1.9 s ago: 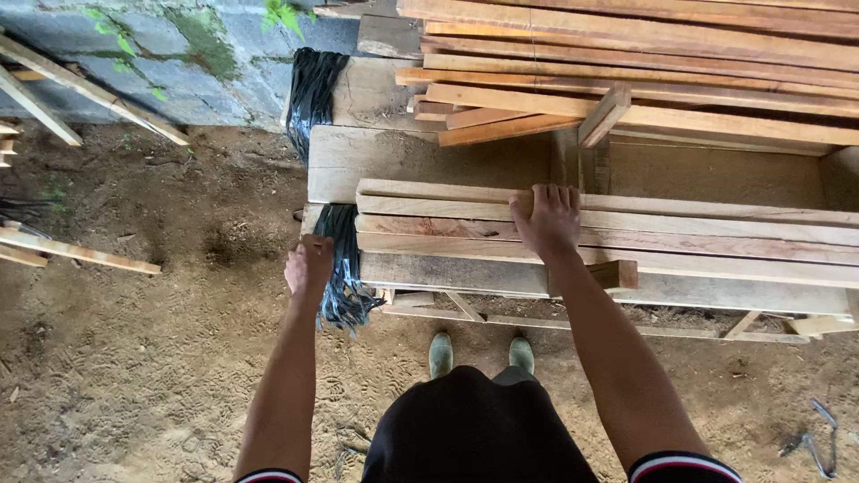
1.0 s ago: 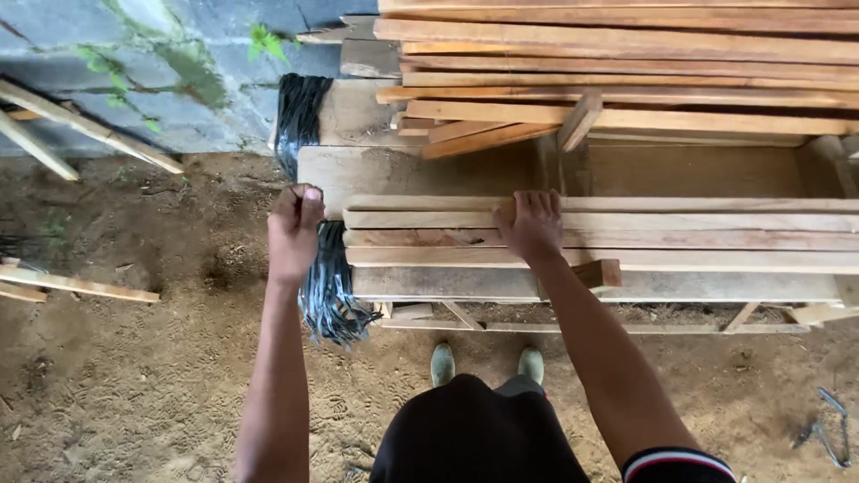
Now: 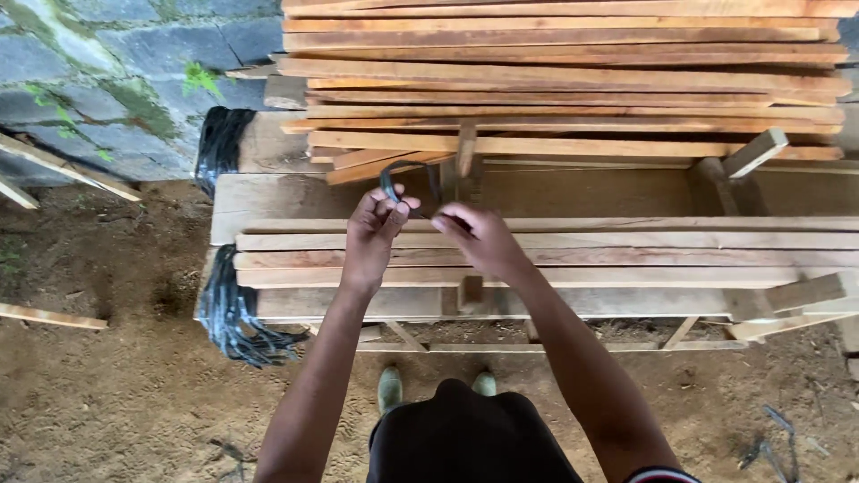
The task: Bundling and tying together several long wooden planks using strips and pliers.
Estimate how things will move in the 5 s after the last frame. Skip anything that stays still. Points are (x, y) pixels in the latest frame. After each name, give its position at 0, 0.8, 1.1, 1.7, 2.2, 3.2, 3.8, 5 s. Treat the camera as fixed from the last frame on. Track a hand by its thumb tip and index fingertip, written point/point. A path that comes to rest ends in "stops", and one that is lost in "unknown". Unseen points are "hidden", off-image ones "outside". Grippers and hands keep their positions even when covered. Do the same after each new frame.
black plastic tying strip: (403, 199) (479, 216) (500, 217) (538, 211) (610, 228) (537, 218) (523, 222) (521, 313)
left hand: (404, 205)/(401, 187) (398, 199)/(398, 196) (417, 196)/(418, 195) (516, 203)/(515, 203) (543, 229)/(533, 222) (538, 230)/(536, 219) (513, 311)/(524, 293) (512, 295)/(516, 298)
right hand: (439, 227)/(438, 224) (614, 239)/(614, 234) (659, 229)/(660, 223) (541, 220)/(540, 211) (573, 211)/(578, 211) (520, 213)/(520, 216) (525, 223)/(526, 228) (536, 207)/(530, 207)

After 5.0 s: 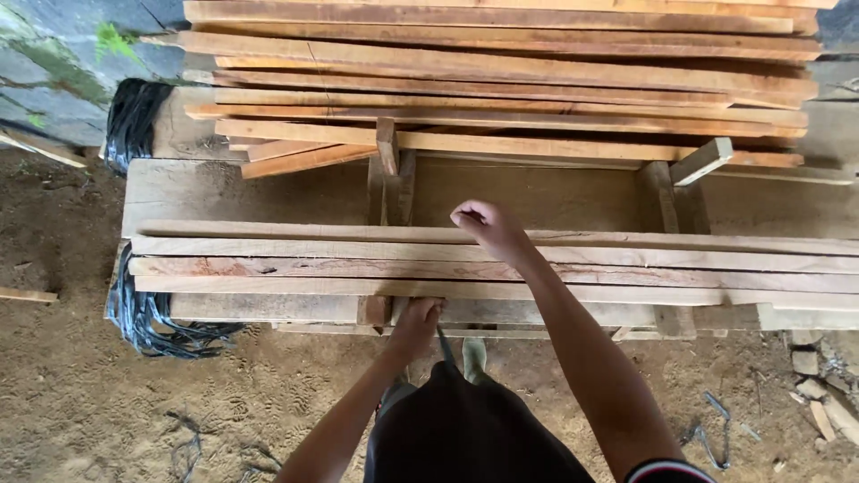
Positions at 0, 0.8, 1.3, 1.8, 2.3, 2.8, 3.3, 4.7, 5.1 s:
black plastic tying strip: (440, 333) (461, 258) (428, 282) (439, 266) (429, 263) (433, 256) stops
left hand: (438, 309)/(445, 311) (436, 307)/(434, 314) (416, 277)/(424, 267) (422, 284)/(429, 272) (428, 237)/(427, 239) (440, 223)/(430, 227) (436, 228)/(436, 225) (422, 215)/(427, 218) (432, 221)/(433, 230)
right hand: (457, 221)/(454, 218) (458, 253)/(452, 243) (442, 222)/(433, 213) (444, 203)/(438, 196) (434, 224)/(432, 223) (441, 218)/(438, 214) (445, 222)/(442, 224) (441, 231)/(436, 232) (438, 212)/(451, 222)

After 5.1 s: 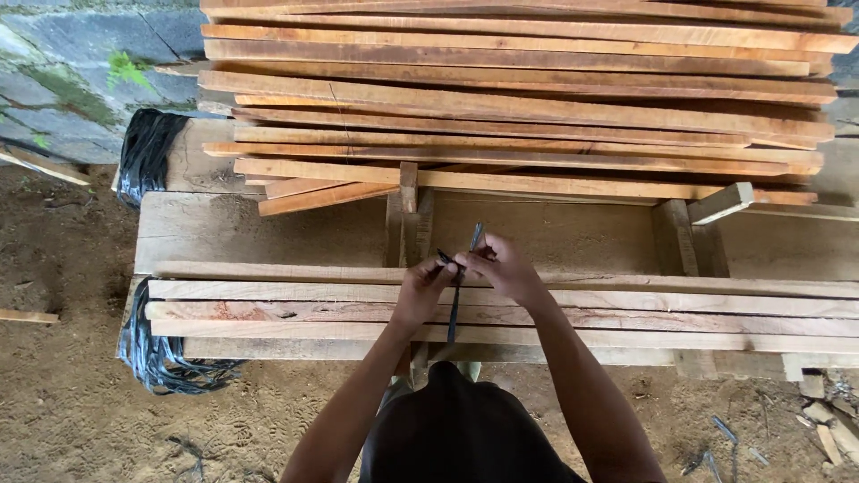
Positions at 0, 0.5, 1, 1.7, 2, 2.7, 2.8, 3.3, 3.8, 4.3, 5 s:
left hand: (455, 266)/(456, 274) (457, 270)/(456, 269) (450, 263)/(451, 265) (444, 253)/(438, 268) (448, 256)/(444, 259) (445, 261)/(439, 271) (442, 264)/(442, 269) (433, 236)/(443, 247) (449, 262)/(450, 283) (420, 256)/(432, 281) (431, 250)/(442, 279)
right hand: (462, 258)/(474, 267) (457, 269)/(455, 263) (455, 267)/(462, 264) (459, 239)/(466, 247) (453, 267)/(452, 258) (453, 243)/(455, 248) (456, 237)/(460, 246) (470, 215)/(460, 226) (457, 219)/(463, 229) (435, 228)/(442, 232) (449, 230)/(446, 242)

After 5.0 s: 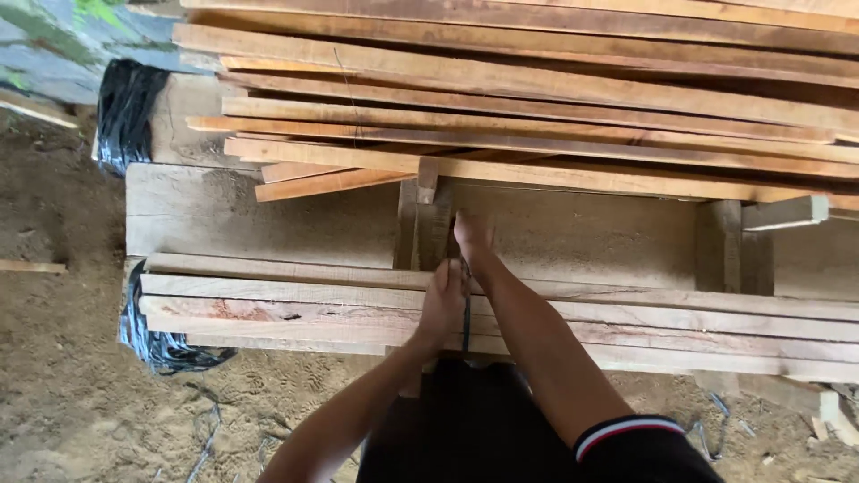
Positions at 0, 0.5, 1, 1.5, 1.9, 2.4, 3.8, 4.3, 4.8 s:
left hand: (450, 254)/(461, 285) (459, 259)/(469, 284) (469, 275)/(477, 291) (460, 249)/(466, 277) (463, 260)/(470, 284) (464, 259)/(471, 287) (465, 268)/(471, 292) (449, 256)/(461, 281) (463, 285)/(479, 284)
right hand: (464, 213)/(460, 226) (482, 208)/(478, 222) (464, 219)/(466, 233) (470, 220)/(471, 235) (483, 212)/(482, 228) (468, 221)/(472, 234) (464, 221)/(464, 238) (468, 210)/(468, 229) (477, 215)/(476, 234)

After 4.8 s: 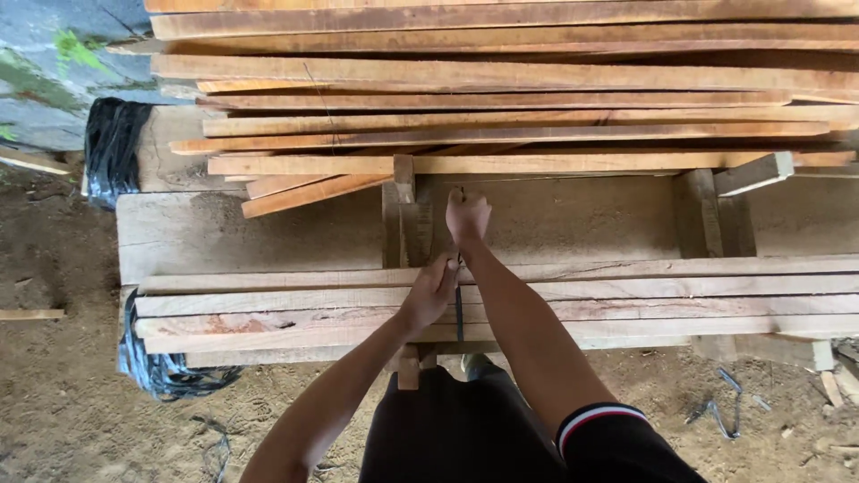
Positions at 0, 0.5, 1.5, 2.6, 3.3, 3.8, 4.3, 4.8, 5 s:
black plastic tying strip: (459, 301) (460, 298) (452, 287) (446, 283) (456, 293) stops
left hand: (449, 261)/(465, 260) (450, 248)/(463, 265) (427, 216)/(443, 232) (449, 239)/(435, 262) (459, 247)/(443, 263) (458, 261)/(459, 252) (452, 255)/(454, 252) (455, 252)/(448, 260) (454, 256)/(448, 259)
right hand: (460, 198)/(460, 216) (445, 204)/(445, 221) (465, 277)/(465, 271) (456, 293)/(451, 257) (476, 277)/(463, 272) (462, 222)/(459, 210) (455, 250)/(453, 240) (460, 268)/(458, 260) (462, 268)/(460, 263)

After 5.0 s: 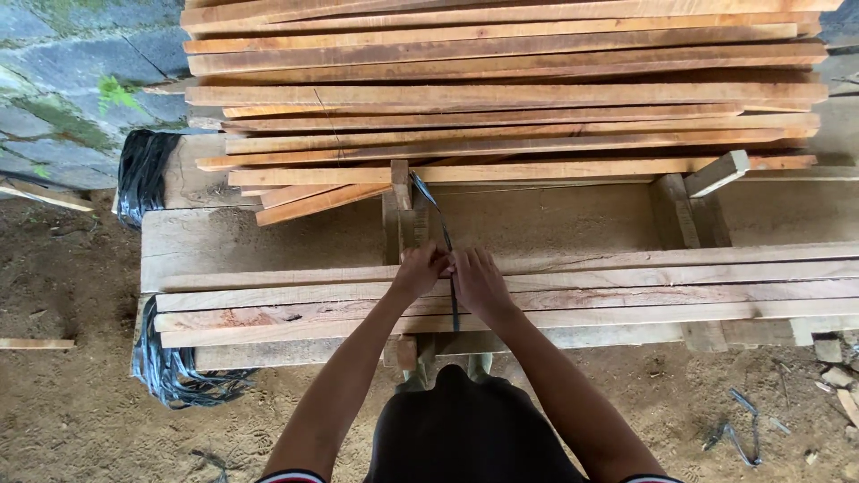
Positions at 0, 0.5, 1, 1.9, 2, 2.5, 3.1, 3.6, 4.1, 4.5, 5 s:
left hand: (450, 260)/(445, 264) (436, 272)/(434, 274) (446, 268)/(432, 259) (443, 261)/(443, 253) (443, 262)/(443, 256) (441, 270)/(442, 265) (437, 273)/(432, 272) (443, 270)/(438, 265) stops
right hand: (458, 270)/(455, 264) (455, 270)/(454, 266) (450, 266)/(454, 262) (446, 261)/(449, 257) (446, 259)/(446, 257) (449, 259)/(450, 259) (458, 249)/(467, 251) (451, 247)/(451, 237) (443, 228)/(442, 244) (445, 217)/(444, 230) (427, 226)/(437, 242)

